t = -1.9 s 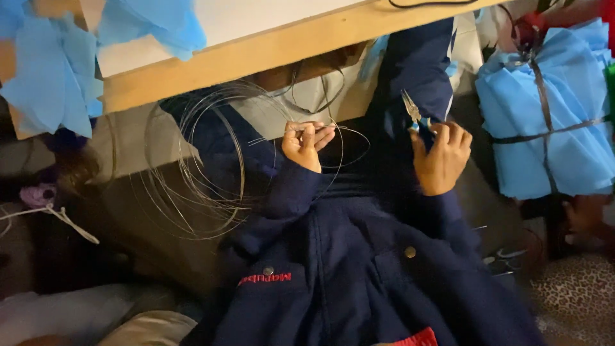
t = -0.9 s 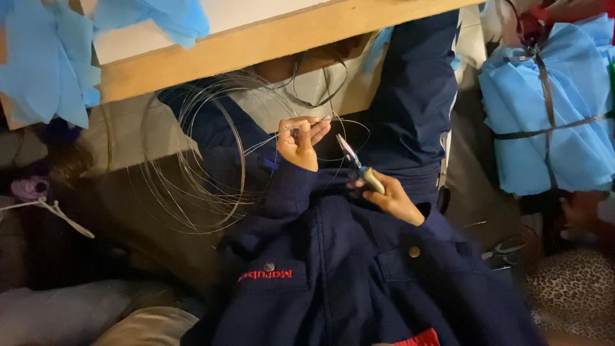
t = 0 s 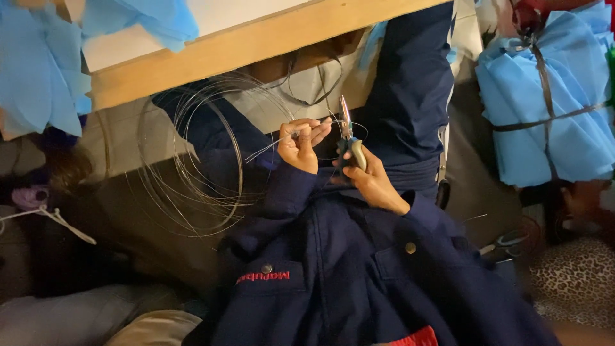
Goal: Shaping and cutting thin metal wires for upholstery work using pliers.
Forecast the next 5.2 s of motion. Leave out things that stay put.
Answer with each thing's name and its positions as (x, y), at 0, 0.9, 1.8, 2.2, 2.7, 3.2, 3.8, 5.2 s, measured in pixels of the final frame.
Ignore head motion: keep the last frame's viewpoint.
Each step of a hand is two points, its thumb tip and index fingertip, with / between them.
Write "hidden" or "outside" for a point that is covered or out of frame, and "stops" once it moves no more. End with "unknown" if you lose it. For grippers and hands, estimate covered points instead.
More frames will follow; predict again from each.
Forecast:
needle-nose pliers with blue and cream handles: (349, 137) (350, 137) (358, 142) (346, 155) (348, 163) (398, 138) (422, 115) (416, 130)
long curved wire strands: (366, 131) (366, 129) (368, 136) (358, 143) (360, 149) (361, 143) (362, 150) (327, 131)
small bunch of short wire pieces: (283, 140) (288, 140) (296, 146) (325, 111) (326, 108) (323, 108) (332, 119) hidden
left hand: (304, 125)/(308, 127) (310, 127)/(313, 129) (326, 126)/(331, 133) (346, 123)/(347, 126) (352, 127)/(351, 130) (350, 124)/(349, 129) (350, 130)/(350, 132) (353, 143)/(357, 149)
right hand: (340, 166)/(341, 155) (335, 153)/(339, 157) (348, 152)/(353, 161) (342, 180)/(341, 163) (347, 188)/(350, 176) (405, 170)/(391, 156) (408, 134)/(423, 132) unknown

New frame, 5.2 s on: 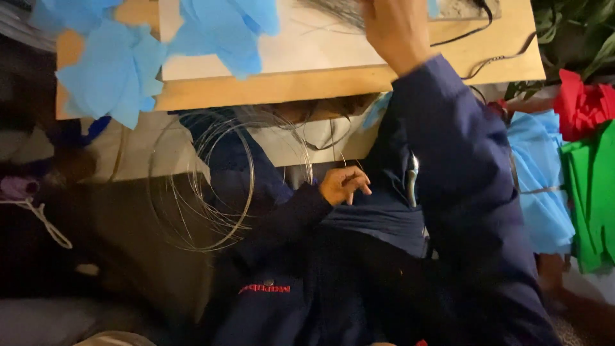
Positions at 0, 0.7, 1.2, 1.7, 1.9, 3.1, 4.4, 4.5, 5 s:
long curved wire strands: (343, 163) (349, 158) (357, 154) (348, 164) (343, 165) (348, 154) (314, 135) (320, 163) (324, 175)
left hand: (364, 177)/(367, 183) (363, 177)/(366, 174) (363, 176)/(370, 169) (371, 179)/(370, 180) (368, 177)/(370, 175) (354, 167)/(366, 165) (326, 160)/(332, 161) (338, 180)/(348, 178) (341, 197)/(341, 189)

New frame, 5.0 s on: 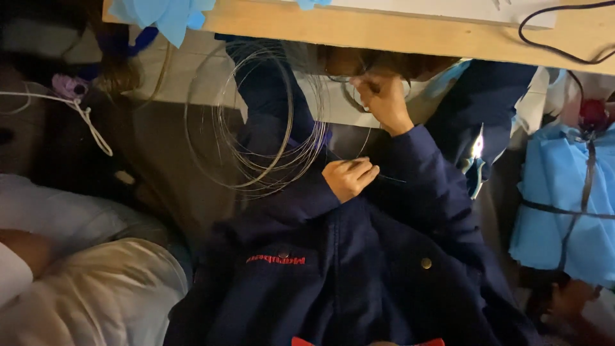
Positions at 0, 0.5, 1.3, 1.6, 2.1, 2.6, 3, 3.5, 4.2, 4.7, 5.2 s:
long curved wire strands: (366, 142) (376, 158) (377, 162) (376, 167) (386, 168) (420, 176) (419, 183) (397, 105) (393, 114) (395, 113) (453, 115)
left hand: (379, 171)/(382, 162) (339, 151)/(324, 138) (319, 169)/(323, 159) (326, 174)/(318, 165) (293, 180)/(287, 178) (341, 130)/(338, 108) (358, 113)/(367, 117) (341, 52)/(353, 60) (347, 44)/(351, 58) (354, 28)/(355, 31) (407, 34)/(409, 31)
right hand: (357, 83)/(353, 85) (387, 91)/(378, 92) (371, 96)/(364, 93) (360, 90)/(357, 99) (448, 87)/(443, 85) (443, 98)/(445, 100) (428, 107)/(426, 100) (411, 125)/(404, 119) (414, 129)/(405, 123) (417, 131)/(412, 123) (481, 96)/(484, 72)

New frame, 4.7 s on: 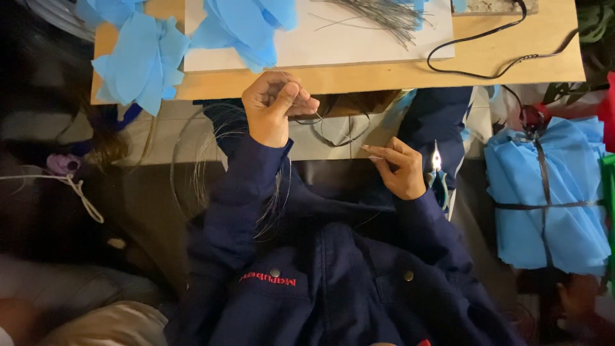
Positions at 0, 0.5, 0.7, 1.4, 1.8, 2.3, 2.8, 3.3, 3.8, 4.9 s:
long curved wire strands: (346, 142) (386, 136) (377, 210) (374, 217) (375, 216) (374, 217) (375, 217) (358, 120) (367, 118) (387, 203)
left hand: (294, 83)/(297, 84) (333, 81)/(335, 79) (347, 86)/(348, 87) (345, 90)/(347, 86) (347, 93)/(349, 86) (346, 93)/(348, 88) (340, 88)/(342, 86) (325, 84)/(326, 85) (363, 108)/(361, 109) (329, 97)/(332, 99)
right hand: (372, 154)/(366, 148) (405, 118)/(400, 100) (374, 109)/(373, 101) (351, 110)/(354, 102) (351, 111)/(353, 103) (352, 112)/(354, 105) (354, 111)/(354, 103) (364, 125)/(363, 124) (365, 121)/(367, 121) (379, 136)/(370, 132)

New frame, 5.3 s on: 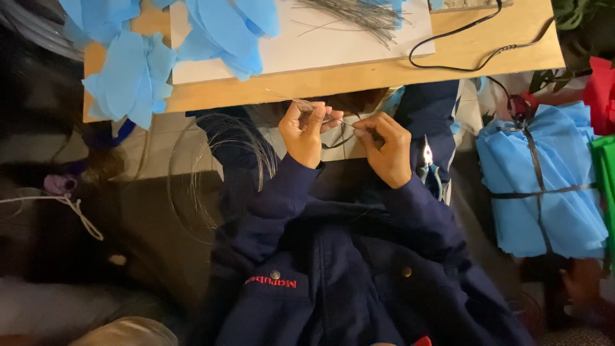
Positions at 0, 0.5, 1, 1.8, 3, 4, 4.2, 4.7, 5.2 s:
needle-nose pliers with blue and cream handles: (429, 165) (429, 165) (430, 169) (376, 187) (369, 165) (368, 162) (369, 163) stops
long curved wire strands: (370, 207) (362, 131) (395, 171) (402, 167) (407, 173) (404, 171) stops
small bunch of short wire pieces: (306, 105) (315, 121) (317, 135) (303, 151) (310, 163) (307, 163) (308, 163) (308, 164) (311, 167)
left hand: (323, 107)/(325, 107) (355, 124)/(354, 127) (338, 133)/(338, 137) (335, 141)/(335, 144) (342, 155)/(343, 157) (340, 153)/(339, 156) (342, 154)/(342, 157) (340, 155)/(340, 158) (346, 158)/(347, 162)
right hand: (355, 130)/(355, 126) (366, 133)/(369, 133) (409, 183)/(431, 182) (363, 210)/(365, 206) (356, 190)/(359, 184) (356, 187)/(359, 180) (359, 188)/(361, 180) (356, 186)/(369, 171) (351, 184)/(352, 178)

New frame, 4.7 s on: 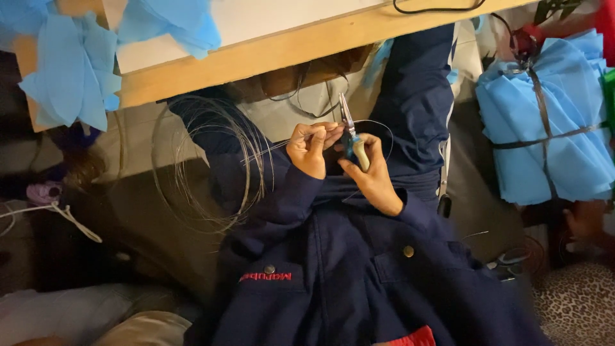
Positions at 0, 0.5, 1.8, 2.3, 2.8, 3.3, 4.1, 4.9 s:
needle-nose pliers with blue and cream handles: (353, 136) (356, 140) (357, 141) (358, 142) (367, 141) (338, 174) (439, 127) hidden
long curved wire strands: (391, 135) (392, 137) (394, 138) (394, 139) (389, 137) (374, 156) (373, 165) (366, 175)
small bunch of short wire pieces: (288, 142) (292, 146) (294, 147) (294, 149) (293, 140) (320, 93) (335, 95) (355, 103)
left hand: (322, 128)/(322, 131) (329, 130)/(331, 135) (331, 133)/(334, 137) (331, 133)/(333, 137) (331, 127)/(335, 133) (360, 117)/(361, 120) (371, 120)/(371, 124) (381, 135)/(381, 137)
right hand: (344, 159)/(356, 141) (338, 158)/(338, 152) (340, 157)/(343, 155) (343, 155)/(348, 163) (346, 153)/(355, 164) (336, 196)/(337, 175) (426, 147)/(429, 153) (368, 115)/(370, 111)

